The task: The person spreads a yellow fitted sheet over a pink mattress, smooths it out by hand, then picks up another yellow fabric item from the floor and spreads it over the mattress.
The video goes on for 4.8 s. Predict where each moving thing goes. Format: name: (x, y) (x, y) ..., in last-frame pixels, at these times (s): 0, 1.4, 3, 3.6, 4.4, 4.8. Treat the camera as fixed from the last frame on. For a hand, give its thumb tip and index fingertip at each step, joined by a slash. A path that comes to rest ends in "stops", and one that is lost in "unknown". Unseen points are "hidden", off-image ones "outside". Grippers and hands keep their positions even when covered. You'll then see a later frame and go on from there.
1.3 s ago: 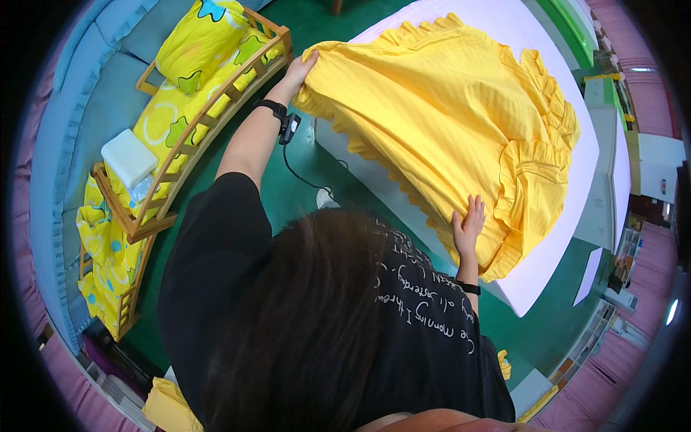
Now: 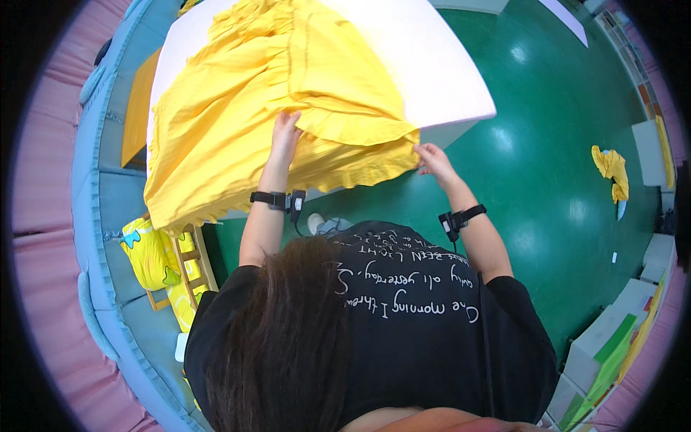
yellow ruffled fitted sheet: (275, 108) (416, 77) (363, 8) outside outside outside
left hand: (294, 114)/(291, 110) (490, 126)/(487, 127) (404, 6)/(392, 1) outside outside outside
right hand: (417, 146)/(417, 151) (551, 125)/(546, 127) (470, 6)/(469, 9) outside outside outside

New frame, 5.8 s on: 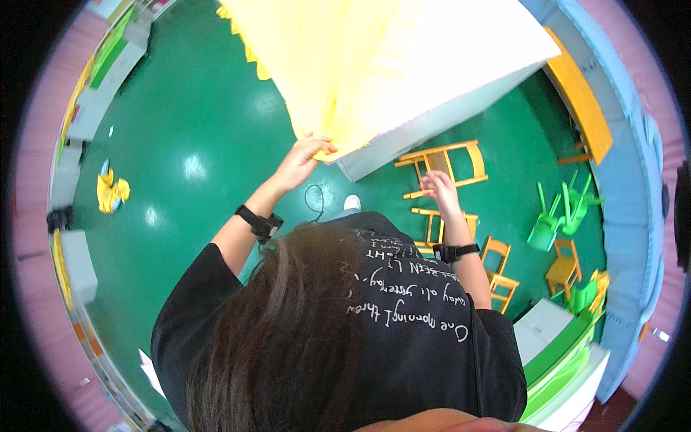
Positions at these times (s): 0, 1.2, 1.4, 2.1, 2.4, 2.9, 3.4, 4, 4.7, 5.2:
yellow ruffled fitted sheet: (318, 54) (350, 56) (354, 55) (342, 53) (349, 45) (356, 55) (361, 70) (360, 72) (348, 76) (354, 42)
left hand: (314, 158)/(329, 152) (291, 140)/(299, 132) (294, 123)/(308, 121) (254, 126)/(241, 106) (300, 157)/(301, 152) (314, 137)/(321, 132) (313, 152)/(320, 143) (321, 157)/(324, 150) (294, 158)/(280, 147) (379, 134)/(381, 113)
right hand: (432, 175)/(428, 174) (438, 136)/(435, 125) (441, 132)/(436, 117) (437, 127)/(429, 120) (435, 142)/(430, 139) (435, 140)/(430, 138) (423, 157)/(419, 159) (418, 154)/(415, 158) (465, 170)/(462, 170) (498, 260)/(496, 257)

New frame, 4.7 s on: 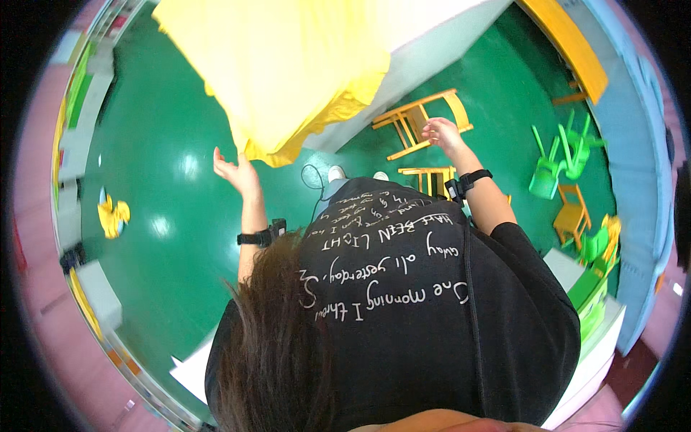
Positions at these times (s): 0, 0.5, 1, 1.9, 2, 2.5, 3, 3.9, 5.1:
yellow ruffled fitted sheet: (281, 54) (274, 20) (282, 16) (282, 16) (282, 16) (282, 16) (282, 16) (282, 16) outside
left hand: (237, 155)/(222, 149) (313, 107)/(310, 84) (391, 141)/(396, 118) (537, 240)/(540, 242) (539, 229)/(542, 230) (551, 184)/(555, 184) (537, 125)/(541, 125) (372, 72)/(365, 73) (378, 22)/(360, 35)
right hand: (430, 121)/(428, 121) (488, 214)/(485, 212) (478, 298)/(476, 294) (530, 303)/(528, 300) (535, 292)/(533, 288) (575, 235)/(573, 232) (592, 160)/(590, 158) (587, 66)/(584, 66) (541, 12)/(539, 14)

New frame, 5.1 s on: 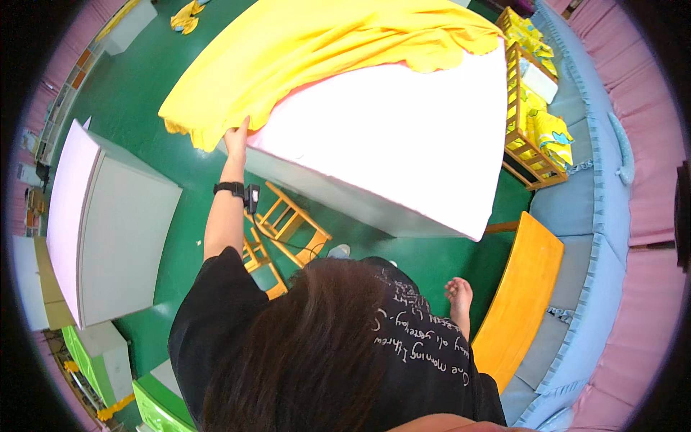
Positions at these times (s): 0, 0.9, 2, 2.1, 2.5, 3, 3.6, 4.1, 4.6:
yellow ruffled fitted sheet: (302, 45) (306, 46) (319, 59) (317, 59) (318, 61) (340, 77) (347, 89) (359, 103) (358, 101)
left hand: (249, 117)/(241, 115) (289, 117)/(290, 121) (315, 132)/(320, 132) (311, 140)/(317, 139) (308, 168)/(311, 163) (302, 178)/(307, 172) stops
right hand: (459, 280)/(455, 279) (441, 269)/(438, 268) (419, 196)/(411, 194) (393, 171)/(381, 175) (387, 112)/(370, 105) (441, 167)/(441, 159) (455, 170)/(450, 163) (451, 232)/(467, 231) (478, 192)/(482, 194)

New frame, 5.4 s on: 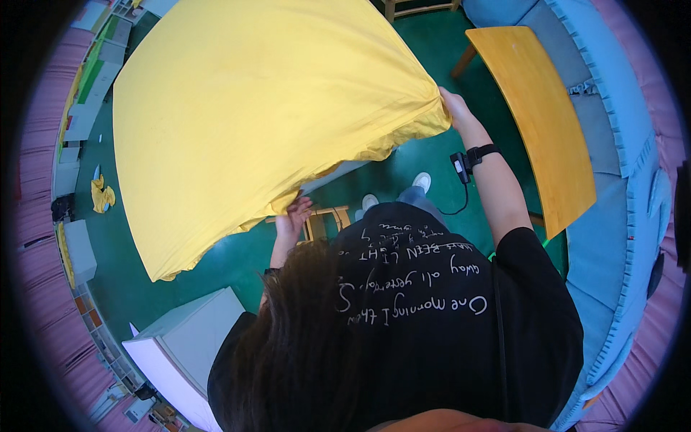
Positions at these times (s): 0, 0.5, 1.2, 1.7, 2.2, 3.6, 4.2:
yellow ruffled fitted sheet: (259, 108) (270, 106) (271, 125) (274, 133) (289, 113) (288, 146) (299, 123)
left hand: (285, 200)/(295, 191) (376, 148)/(383, 146) (378, 153)/(369, 150) (376, 161)/(370, 161) (287, 197)/(292, 179) (317, 207)/(324, 187) (315, 200)/(322, 197)
right hand: (436, 89)/(429, 93) (456, 96)/(451, 100) (435, 136)/(427, 134) (426, 127)/(420, 122) (441, 128)/(436, 124) (427, 135)/(416, 126) (450, 144)/(447, 140)

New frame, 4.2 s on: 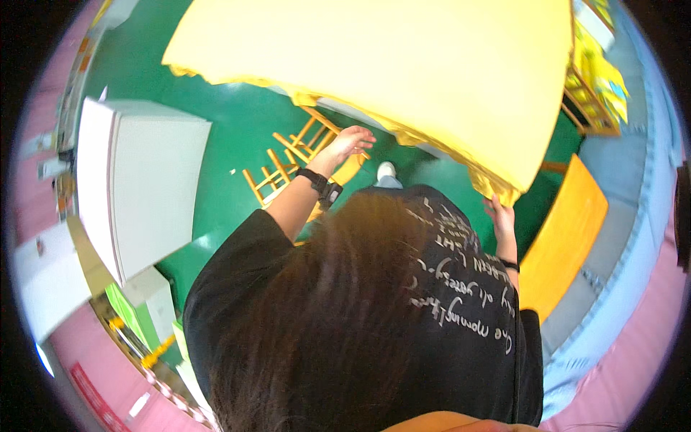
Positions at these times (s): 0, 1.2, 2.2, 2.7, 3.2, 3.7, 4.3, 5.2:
yellow ruffled fitted sheet: (399, 59) (385, 11) (389, 3) outside outside outside outside outside
left hand: (365, 127)/(371, 129) (259, 82)/(268, 79) (245, 84)/(227, 86) (496, 114)/(502, 91) (542, 114)/(547, 90) (559, 71)/(555, 52) (562, 27)/(556, 10) outside
right hand: (496, 197)/(495, 191) (519, 175)/(514, 172) (514, 183)/(510, 180) (557, 220)/(555, 219) (572, 219)/(571, 219) (607, 148)/(605, 147) (592, 46)/(590, 45) outside

